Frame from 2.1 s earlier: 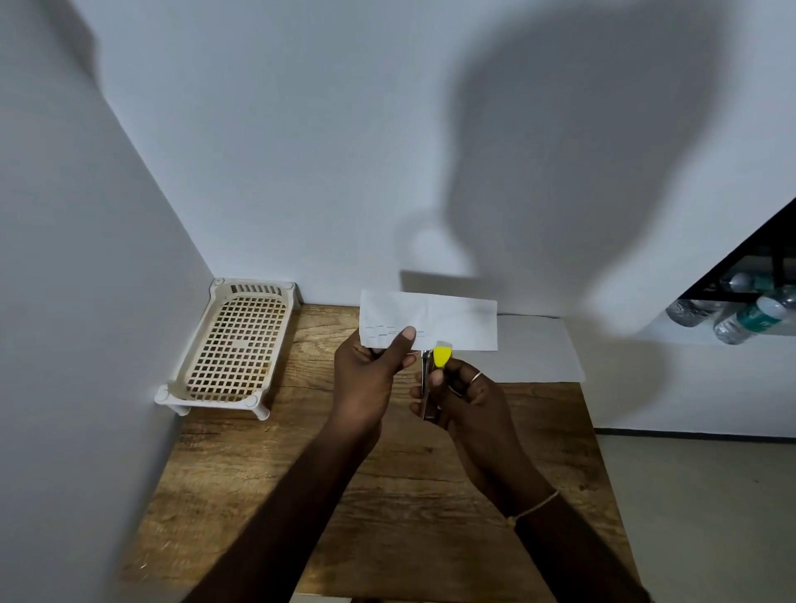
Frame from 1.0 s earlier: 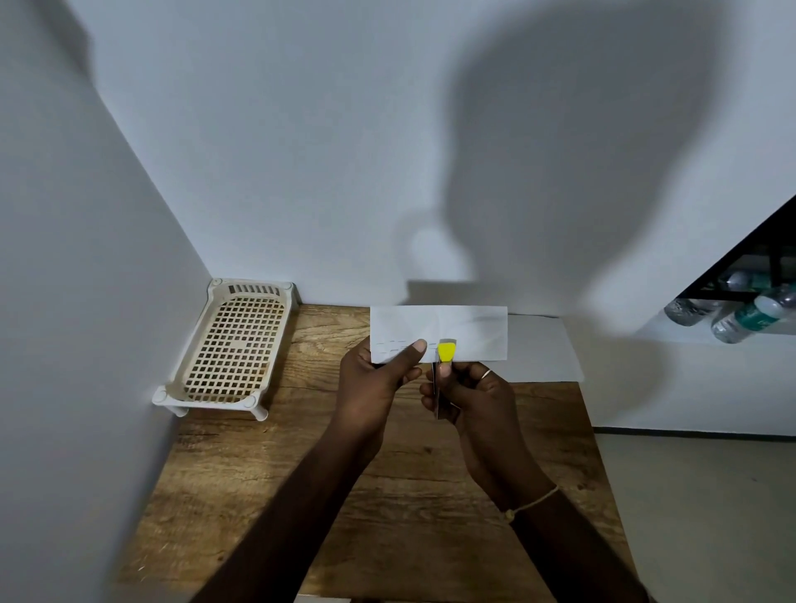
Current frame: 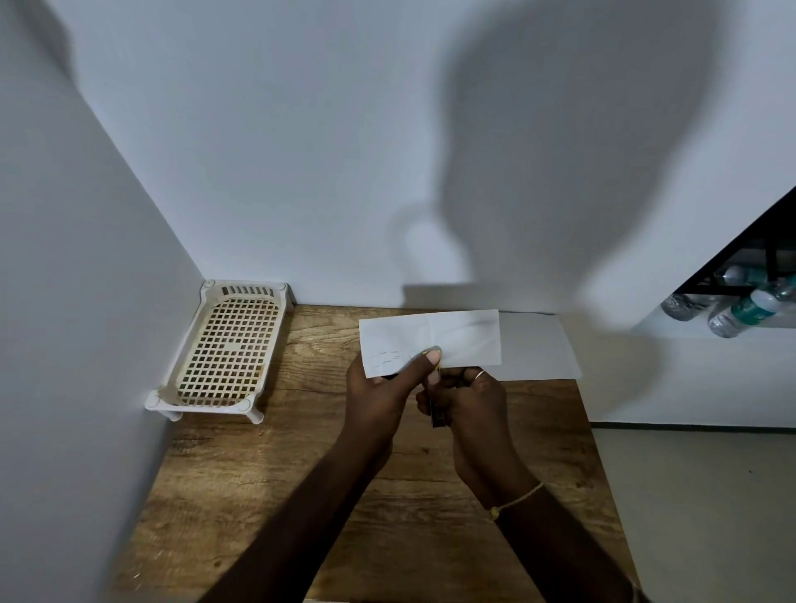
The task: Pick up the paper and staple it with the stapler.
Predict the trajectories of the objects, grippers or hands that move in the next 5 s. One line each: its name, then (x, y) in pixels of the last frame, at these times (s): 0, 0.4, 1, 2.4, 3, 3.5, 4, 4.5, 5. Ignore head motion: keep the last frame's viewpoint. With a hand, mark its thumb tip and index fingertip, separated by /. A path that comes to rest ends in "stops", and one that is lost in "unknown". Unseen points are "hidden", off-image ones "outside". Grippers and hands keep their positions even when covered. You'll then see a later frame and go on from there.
folded white paper: (430, 342) (426, 337) (426, 351) (429, 363) (411, 364) (414, 380) (416, 384) (413, 371) (418, 339)
yellow-tipped stapler: (438, 398) (428, 378) (440, 383) (453, 404) (447, 419) (448, 439) (442, 445) stops
left hand: (436, 354)/(426, 350) (410, 346)/(412, 338) (417, 359)/(414, 351) (420, 368)/(412, 355) (406, 372)/(398, 363) (409, 388)/(400, 377) (410, 390)/(399, 382) (406, 380)/(397, 372) (389, 348)/(388, 347)
right hand: (425, 372)/(425, 372) (421, 373)/(417, 367) (424, 396)/(433, 389) (438, 406)/(448, 394) (435, 429)/(448, 420) (444, 459)/(450, 421) (443, 466)/(439, 419) (472, 393)/(465, 394) (463, 349)/(468, 343)

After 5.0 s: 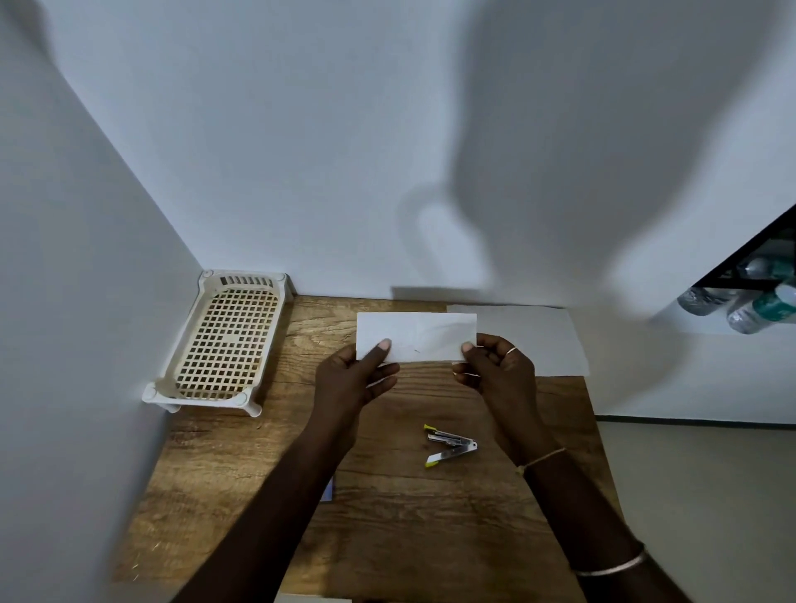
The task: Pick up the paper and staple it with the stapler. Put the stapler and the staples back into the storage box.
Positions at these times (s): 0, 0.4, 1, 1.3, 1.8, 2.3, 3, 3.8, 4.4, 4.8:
folded white paper: (417, 337) (401, 354) (398, 367) (398, 367) (398, 365) (397, 364) (397, 312) stops
small blue staples box: (328, 490) (328, 490) (328, 490) (328, 490) (328, 490) (328, 490) (328, 490) (328, 490) (328, 490) (313, 485)
left hand: (386, 345)/(386, 343) (368, 361)/(366, 360) (365, 371)/(356, 365) (365, 375)/(355, 364) (383, 406)/(378, 375) (393, 415)/(380, 381) (392, 357)/(381, 325) (357, 374)/(362, 346) (308, 476)/(308, 451) (323, 480)/(318, 451)
right hand: (465, 347)/(470, 340) (443, 360)/(452, 361) (433, 375)/(443, 376) (430, 377)/(439, 381) (408, 391)/(417, 374) (405, 402)/(416, 380) (406, 346)/(415, 326) (396, 369)/(395, 351) (338, 465)/(337, 451) (331, 459)/(327, 455)

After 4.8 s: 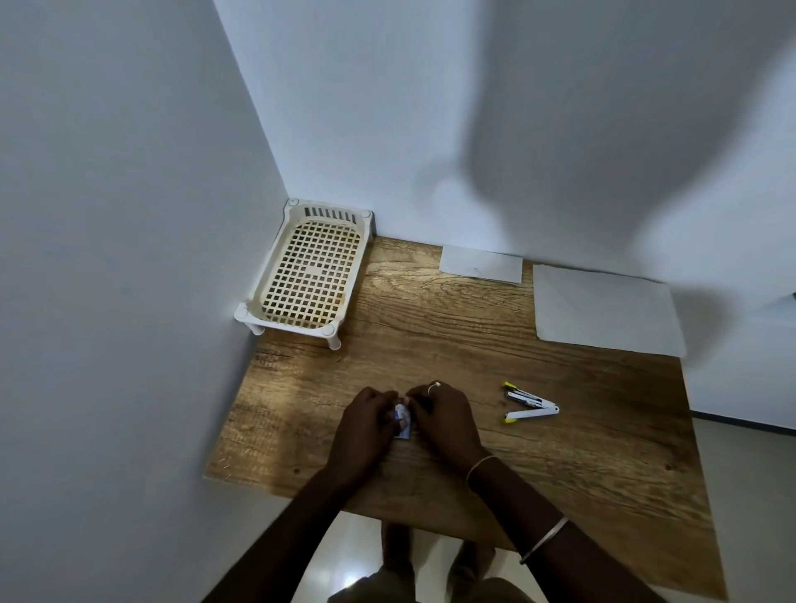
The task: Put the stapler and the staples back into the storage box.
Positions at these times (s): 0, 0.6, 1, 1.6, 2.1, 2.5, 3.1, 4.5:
small blue staples box: (402, 421) (403, 421) (402, 422) (403, 420) (403, 421) (401, 421) (402, 419) (541, 407)
left hand: (403, 419)/(397, 392) (399, 415)/(397, 388) (403, 418)/(399, 390) (401, 419)/(397, 389) (405, 420)/(398, 391) (401, 416)/(397, 389) (397, 417)/(396, 386) (519, 417)/(528, 364)
right hand: (412, 400)/(407, 396) (414, 401)/(407, 399) (409, 405)/(403, 404) (412, 398)/(404, 401) (415, 405)/(406, 409) (410, 406)/(403, 407) (402, 427)/(395, 403) (533, 414)/(536, 370)

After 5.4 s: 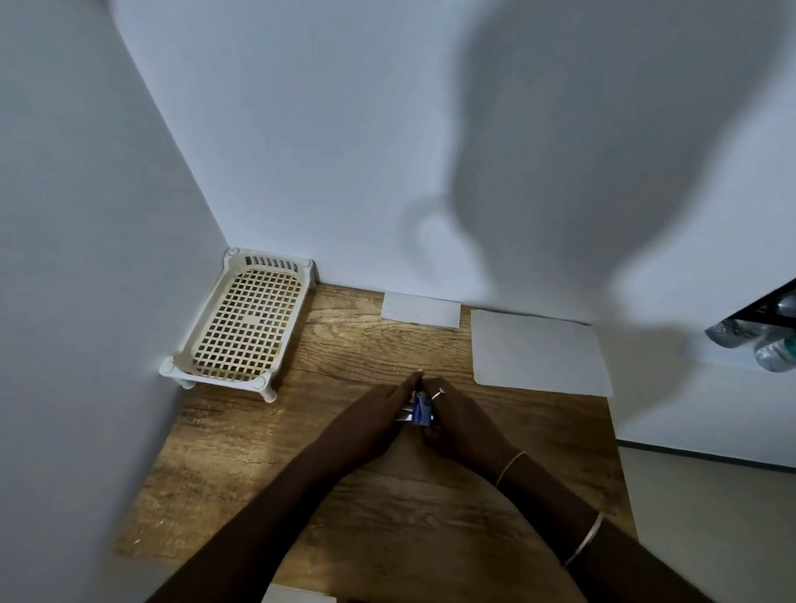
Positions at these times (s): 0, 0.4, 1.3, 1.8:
yellow-tipped stapler: (408, 414) (328, 347) (255, 277) (251, 275)
small blue staples box: (422, 409) (340, 339) (267, 274) (268, 271)
left hand: (401, 419)/(413, 365) (321, 356)/(330, 301) (258, 269)/(270, 246) (250, 277)/(257, 245)
right hand: (419, 428)/(412, 386) (333, 357)/(333, 330) (270, 285)/(262, 258) (271, 272)/(255, 255)

